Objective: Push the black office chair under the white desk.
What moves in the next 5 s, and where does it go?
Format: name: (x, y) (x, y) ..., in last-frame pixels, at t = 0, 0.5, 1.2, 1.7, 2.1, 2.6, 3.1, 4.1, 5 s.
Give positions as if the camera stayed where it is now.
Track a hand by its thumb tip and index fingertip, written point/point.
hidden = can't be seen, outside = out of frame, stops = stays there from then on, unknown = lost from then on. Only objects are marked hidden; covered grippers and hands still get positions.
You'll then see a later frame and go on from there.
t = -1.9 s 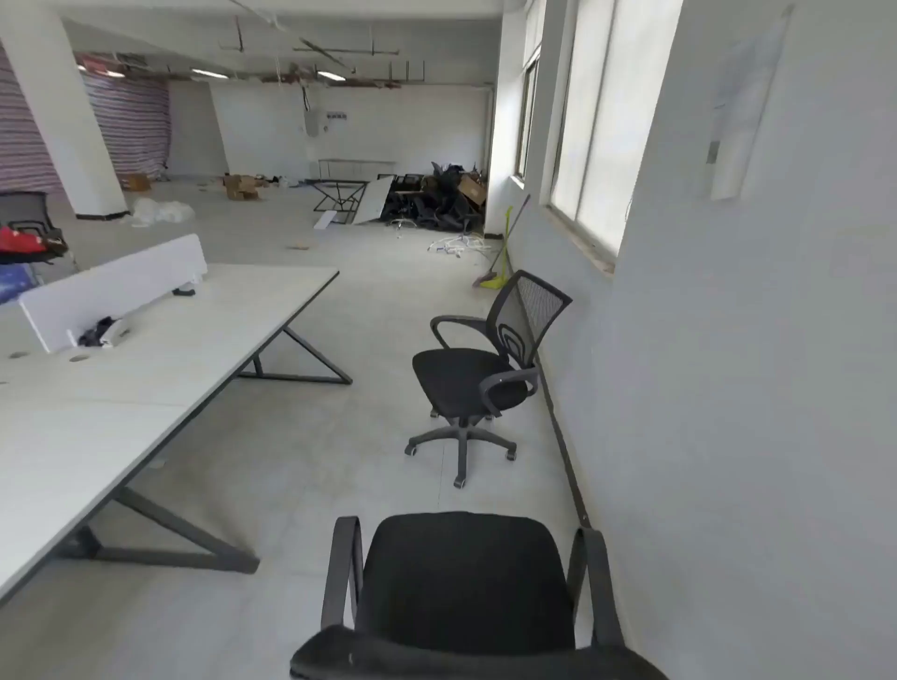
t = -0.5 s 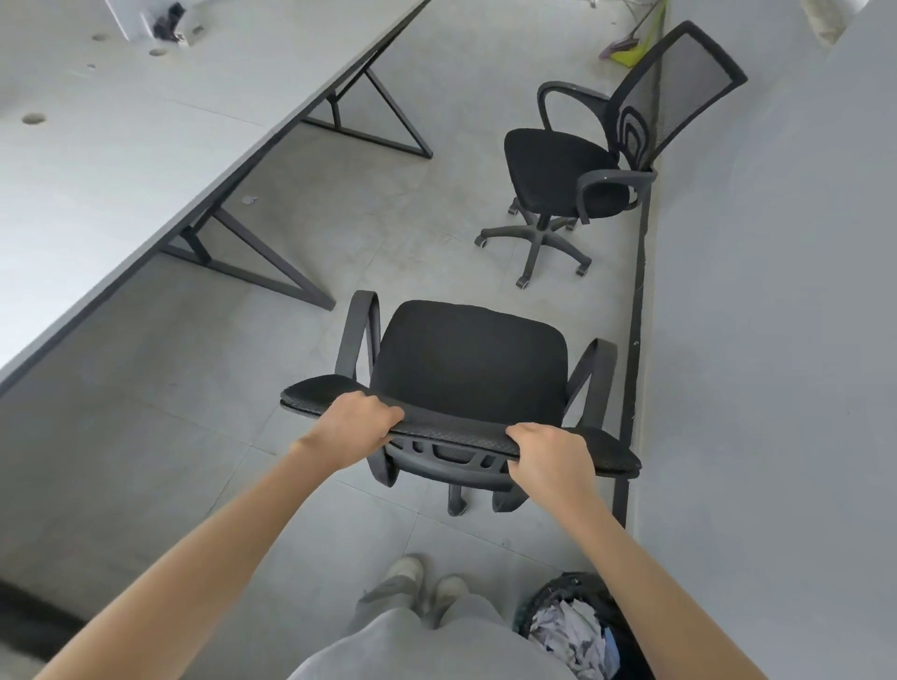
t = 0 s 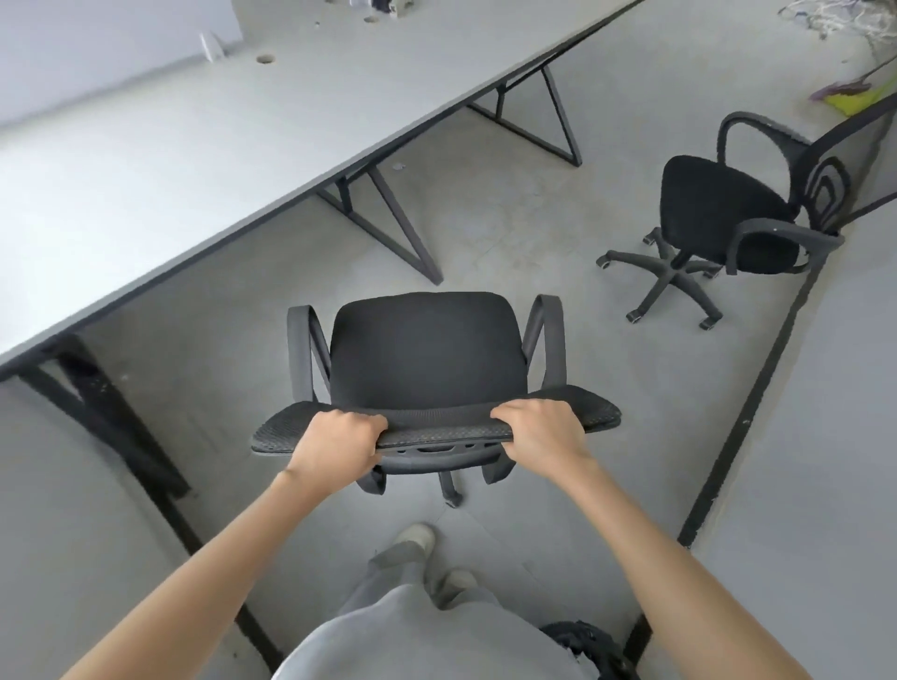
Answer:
black mesh office chair: (432, 386) (324, 342) (215, 264) (225, 251) (228, 233) (296, 337) stops
black mesh office chair: (743, 213) (743, 213) (743, 213) (743, 213) (743, 213) (743, 213) (743, 213) (743, 213) (877, 142)
left hand: (357, 462)/(360, 449) (341, 369)/(326, 374) (203, 277)/(190, 282) (197, 270)/(182, 273) (217, 230)/(212, 223) (360, 258)/(372, 250) (581, 235)/(597, 233) outside outside
right hand: (508, 436)/(496, 420) (427, 312)/(406, 307) (270, 220)/(254, 222) (268, 221)/(255, 220) (256, 208)/(243, 207) (464, 281)/(457, 270) (636, 338)/(639, 321) outside outside

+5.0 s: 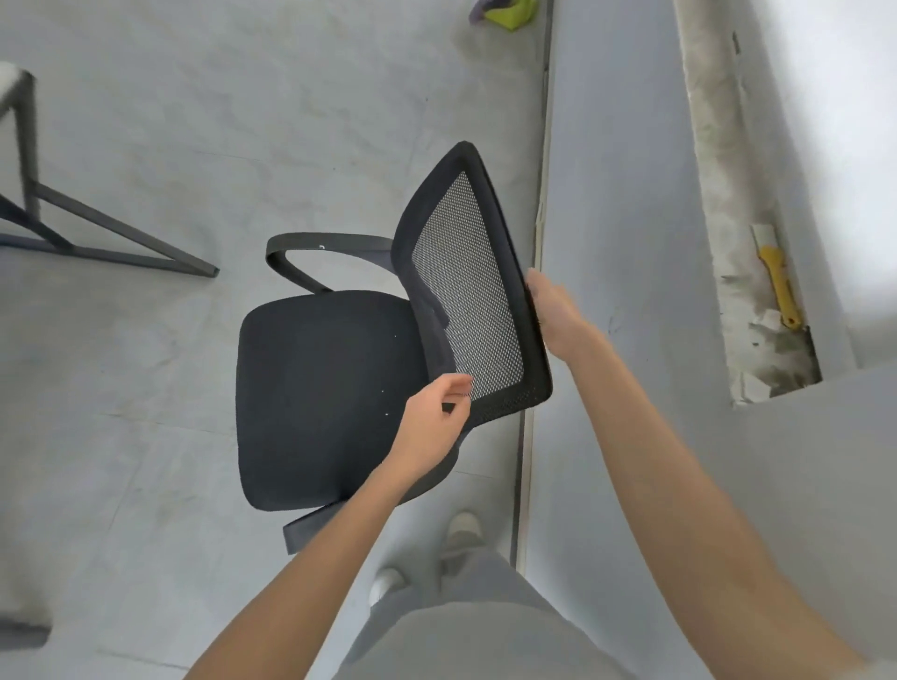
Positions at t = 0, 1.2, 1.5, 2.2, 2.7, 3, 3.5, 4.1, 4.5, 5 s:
black mesh office chair: (385, 372) (366, 412) (354, 408) (296, 414) (202, 394) (147, 405) (30, 451) outside outside outside
left hand: (463, 396)/(470, 376) (252, 649)/(254, 605) (199, 619)/(219, 602) (80, 629)/(107, 600) (54, 510)/(58, 499) (39, 429)/(19, 436) outside outside outside (39, 205)/(43, 187)
right hand: (523, 280)/(510, 299) (426, 560)/(410, 523) (368, 545)/(357, 511) (266, 543)/(260, 516) (188, 391)/(175, 382) (122, 313)/(106, 314) outside outside outside (164, 188)/(148, 186)

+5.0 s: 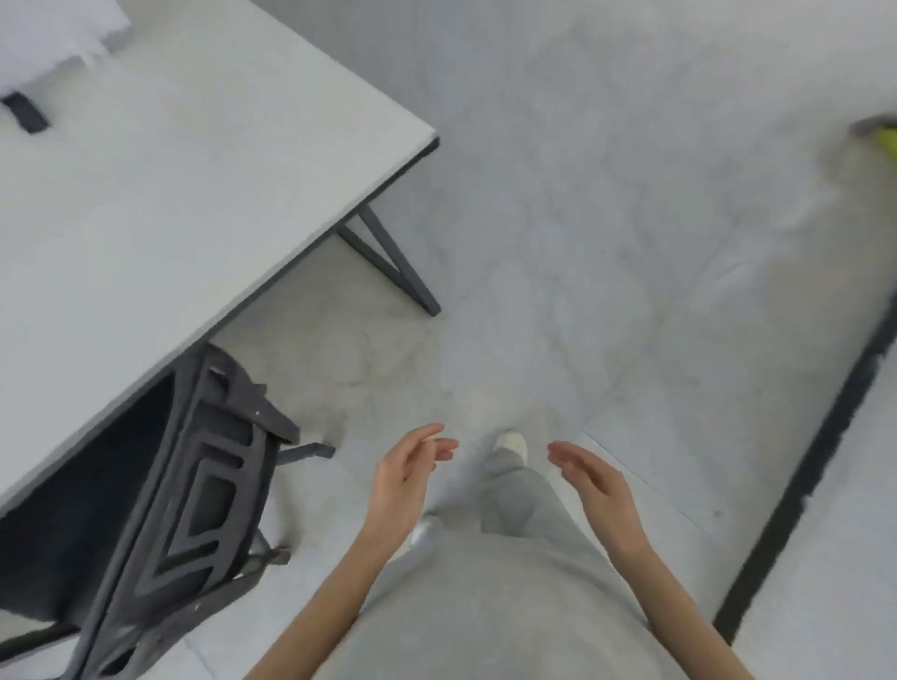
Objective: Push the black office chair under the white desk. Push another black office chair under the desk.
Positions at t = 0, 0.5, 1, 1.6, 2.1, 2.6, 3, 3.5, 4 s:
left hand: (429, 443)/(447, 431) (562, 226)/(581, 219) (561, 50)/(576, 37) outside outside outside outside outside outside
right hand: (566, 469)/(547, 451) (686, 228)/(672, 211) (666, 61)/(656, 47) outside outside outside outside outside outside

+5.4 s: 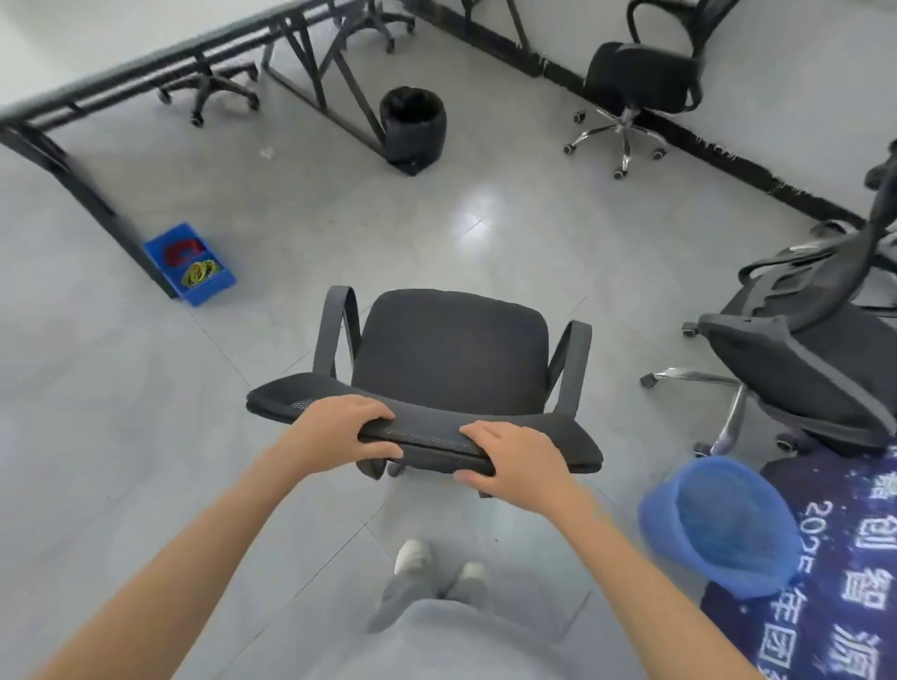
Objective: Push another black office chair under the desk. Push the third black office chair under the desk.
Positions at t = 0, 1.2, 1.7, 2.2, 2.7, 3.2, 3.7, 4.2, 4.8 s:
black mesh office chair: (442, 386) (441, 268) (402, 222) (349, 189) (299, 162) (281, 160) (284, 157) (275, 135) (275, 135)
left hand: (404, 449)/(396, 416) (459, 207)/(452, 206) (413, 140)/(403, 141) (330, 89)/(322, 93) (232, 56)/(230, 57) (186, 37)/(187, 35) (183, 30)/(182, 27) (227, 12)/outside (390, 32)/(400, 31)
right hand: (460, 465)/(464, 429) (523, 188)/(513, 192) (481, 106)/(470, 111) (396, 64)/(384, 65) (315, 43)/(306, 38) (264, 17)/(257, 15) (255, 12)/(250, 9) (272, 5)/(274, 4) (394, 102)/(403, 99)

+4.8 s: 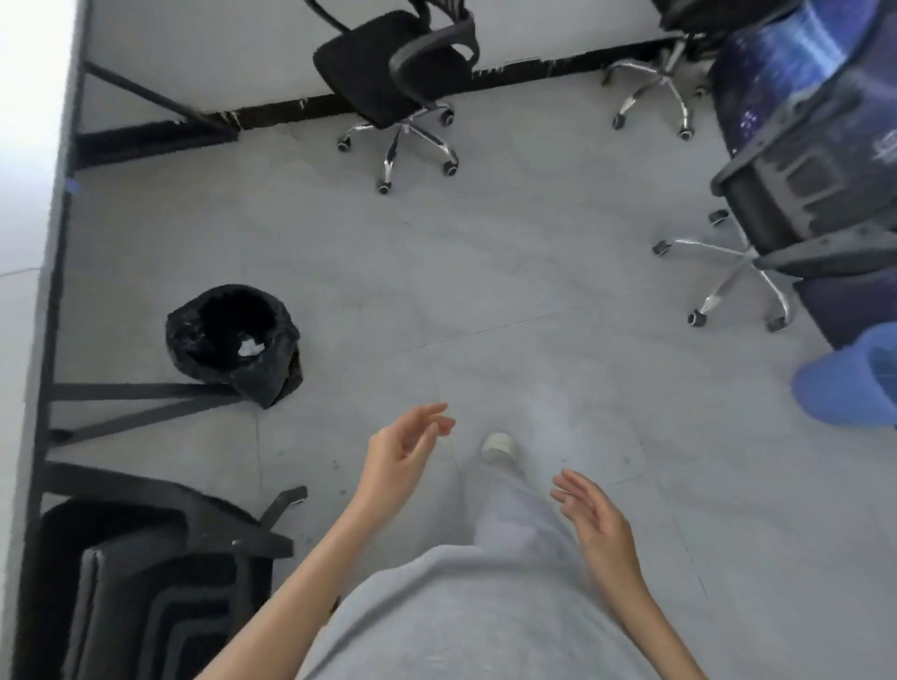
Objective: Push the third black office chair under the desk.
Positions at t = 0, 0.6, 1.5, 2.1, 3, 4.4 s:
black mesh office chair with chrome base: (397, 63) (397, 63) (397, 63) (397, 63) (406, 42) (284, 70)
left hand: (433, 426)/(449, 409) (496, 194)/(510, 181) outside outside outside outside
right hand: (563, 499)/(556, 474) (602, 153)/(596, 134) outside outside outside outside

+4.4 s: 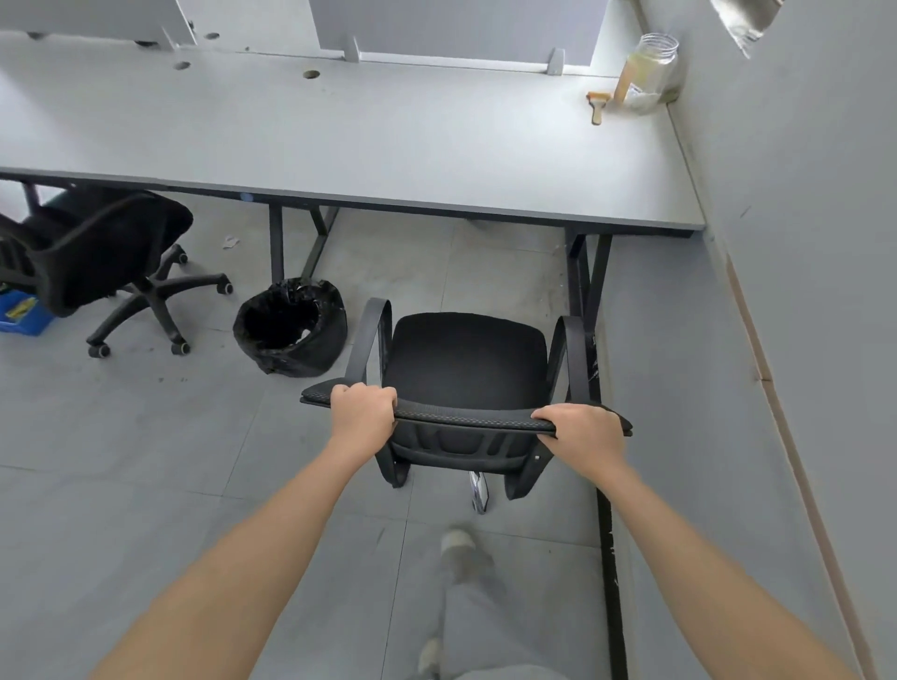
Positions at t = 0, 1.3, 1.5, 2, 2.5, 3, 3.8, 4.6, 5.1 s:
black mesh office chair with chrome base: (467, 400) (445, 311) (444, 308) (448, 308) (455, 308) (453, 307) (441, 293) (441, 293) hidden
left hand: (384, 409)/(388, 403) (357, 211)/(365, 206) (353, 211)/(359, 200) (367, 216)/(373, 213) (394, 231)/(397, 223) (388, 224)/(392, 221) (375, 217)/(378, 201) (51, 383)/(60, 365) outside
right hand: (537, 422)/(531, 411) (447, 242)/(447, 238) (435, 238)/(447, 231) (465, 233)/(466, 233) (499, 236)/(495, 227) (494, 240)/(489, 228) (473, 228)/(467, 217) (225, 305)/(201, 305) outside

